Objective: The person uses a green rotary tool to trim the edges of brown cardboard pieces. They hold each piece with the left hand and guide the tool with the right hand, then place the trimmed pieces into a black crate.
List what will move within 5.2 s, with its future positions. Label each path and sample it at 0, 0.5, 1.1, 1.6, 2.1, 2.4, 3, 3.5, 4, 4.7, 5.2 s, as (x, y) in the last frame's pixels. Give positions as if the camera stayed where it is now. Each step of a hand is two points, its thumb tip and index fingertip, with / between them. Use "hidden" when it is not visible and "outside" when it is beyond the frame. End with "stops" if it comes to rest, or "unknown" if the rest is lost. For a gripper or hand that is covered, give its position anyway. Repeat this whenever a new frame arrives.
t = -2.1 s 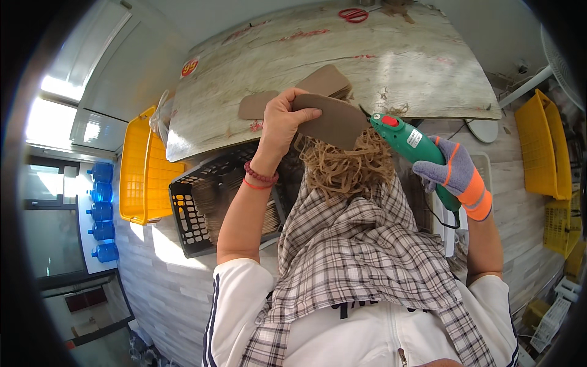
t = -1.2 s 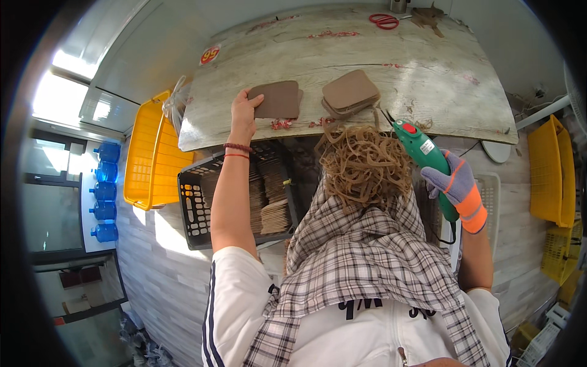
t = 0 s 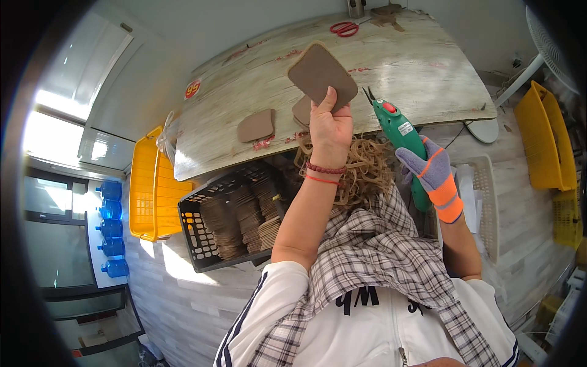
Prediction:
green electric cutter: (406, 140) (412, 137) (415, 138) (427, 143) (414, 148) (413, 153) (393, 160) (396, 159) (387, 159) (396, 160) (400, 168)
brown cardboard piece: (322, 77) (349, 86) (356, 92) (354, 112) (352, 136) (329, 135) (333, 153) (315, 146) (323, 151) (250, 126) (251, 127)
brown cardboard piece: (303, 109) (303, 109) (303, 109) (303, 109) (303, 109) (303, 109) (303, 109) (303, 109) (303, 109) (303, 109) (315, 101)
left hand: (329, 88)/(320, 81) (354, 97)/(343, 88) (363, 106)/(353, 94) (350, 124)/(348, 110) (342, 144)/(347, 127) (322, 132)/(320, 121) (335, 144)/(334, 132) (316, 136)/(309, 125) (327, 140)/(320, 129) (245, 119)/(238, 114) (320, 113)/(303, 95)
right hand: (397, 151)/(403, 146) (402, 148)/(408, 144) (405, 149)/(412, 144) (420, 158)/(424, 147) (408, 164)/(412, 151) (408, 168)/(411, 155) (389, 178)/(395, 165) (391, 175)/(396, 160) (382, 176)/(390, 160) (391, 173)/(396, 160) (396, 180)/(403, 168)

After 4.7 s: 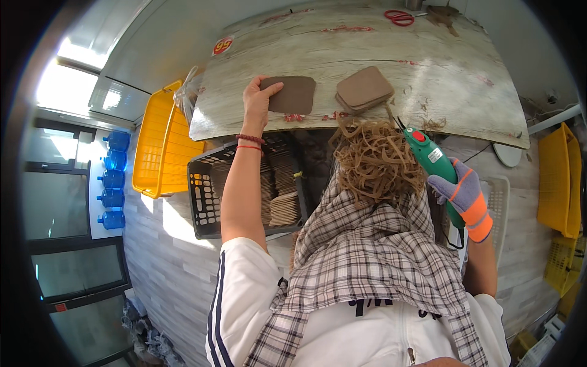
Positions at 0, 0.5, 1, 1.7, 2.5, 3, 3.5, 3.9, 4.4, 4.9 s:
green electric cutter: (437, 166) (437, 174) (442, 163) (457, 154) (465, 176) (460, 170) (444, 174) (435, 168) (438, 166) (441, 175)
brown cardboard piece: (363, 86) (372, 85) (376, 71) (427, 94) (418, 132) (400, 140) (388, 138) (389, 157) (281, 93) (286, 97)
left hand: (281, 86)/(274, 79) (363, 97)/(348, 74) (365, 84)/(356, 73) (412, 106)/(402, 90) (388, 136)/(397, 117) (376, 133)/(378, 119) (371, 123)/(371, 114) (383, 146)/(384, 136) (275, 86)/(266, 78) (359, 98)/(346, 81)
right hand: (431, 179)/(436, 166) (431, 186)/(438, 174) (434, 173)/(440, 162) (446, 163)/(450, 158) (459, 191)/(464, 173) (452, 186)/(455, 173) (438, 191)/(443, 177) (428, 187)/(433, 171) (433, 178)/(435, 167) (435, 187)/(440, 176)

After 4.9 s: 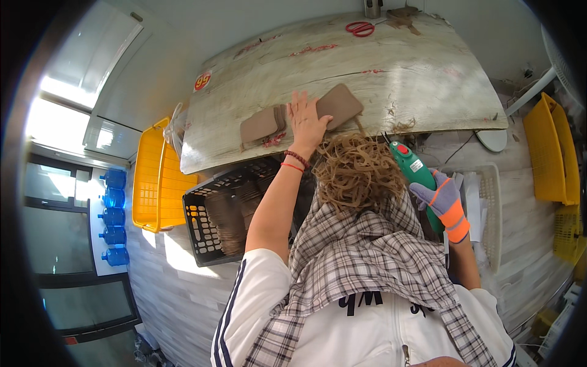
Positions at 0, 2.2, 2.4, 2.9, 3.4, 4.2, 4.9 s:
green electric cutter: (418, 175) (434, 162) (432, 158) (419, 170) (403, 168) (419, 168) (421, 159)
brown cardboard piece: (337, 105) (373, 138) (372, 144) (339, 145) (346, 161) (257, 124) (257, 124)
brown cardboard piece: hidden (332, 107) (332, 107) (332, 107) (332, 107) (332, 107) (330, 81)
left hand: (330, 115)/(316, 101) (360, 145)/(365, 126) (358, 148)/(361, 131) (332, 132)/(330, 123) (347, 152)/(347, 143) (293, 111)/(275, 97) (331, 93)/(322, 83)
right hand: (413, 187)/(418, 175) (428, 178)/(432, 163) (424, 174)/(429, 161) (415, 187)/(418, 176) (398, 186)/(405, 171) (414, 177)/(418, 170) (412, 169)/(418, 161)

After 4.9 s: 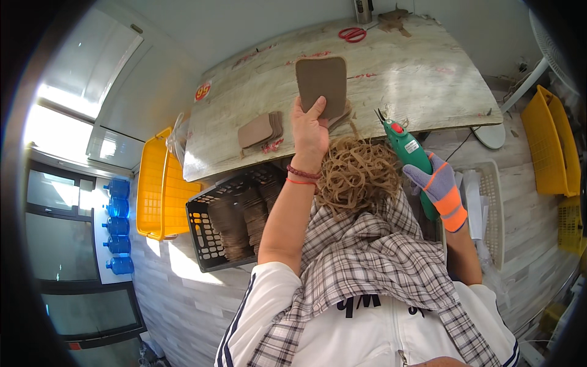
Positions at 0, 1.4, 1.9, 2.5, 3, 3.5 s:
green electric cutter: (414, 158) (436, 155) (420, 156) (410, 170) (392, 168) (403, 161)
brown cardboard piece: (321, 87) (357, 115) (363, 144) (331, 147) (343, 168) (255, 126)
left hand: (322, 98)/(314, 89) (347, 129)/(347, 113) (352, 154)/(354, 135) (322, 139)/(321, 130) (340, 160)/(342, 152) (245, 122)/(241, 117)
right hand: (406, 168)/(411, 160) (428, 173)/(434, 156) (412, 174)/(418, 159) (406, 186)/(410, 176) (388, 187)/(395, 173) (398, 171)/(401, 159)

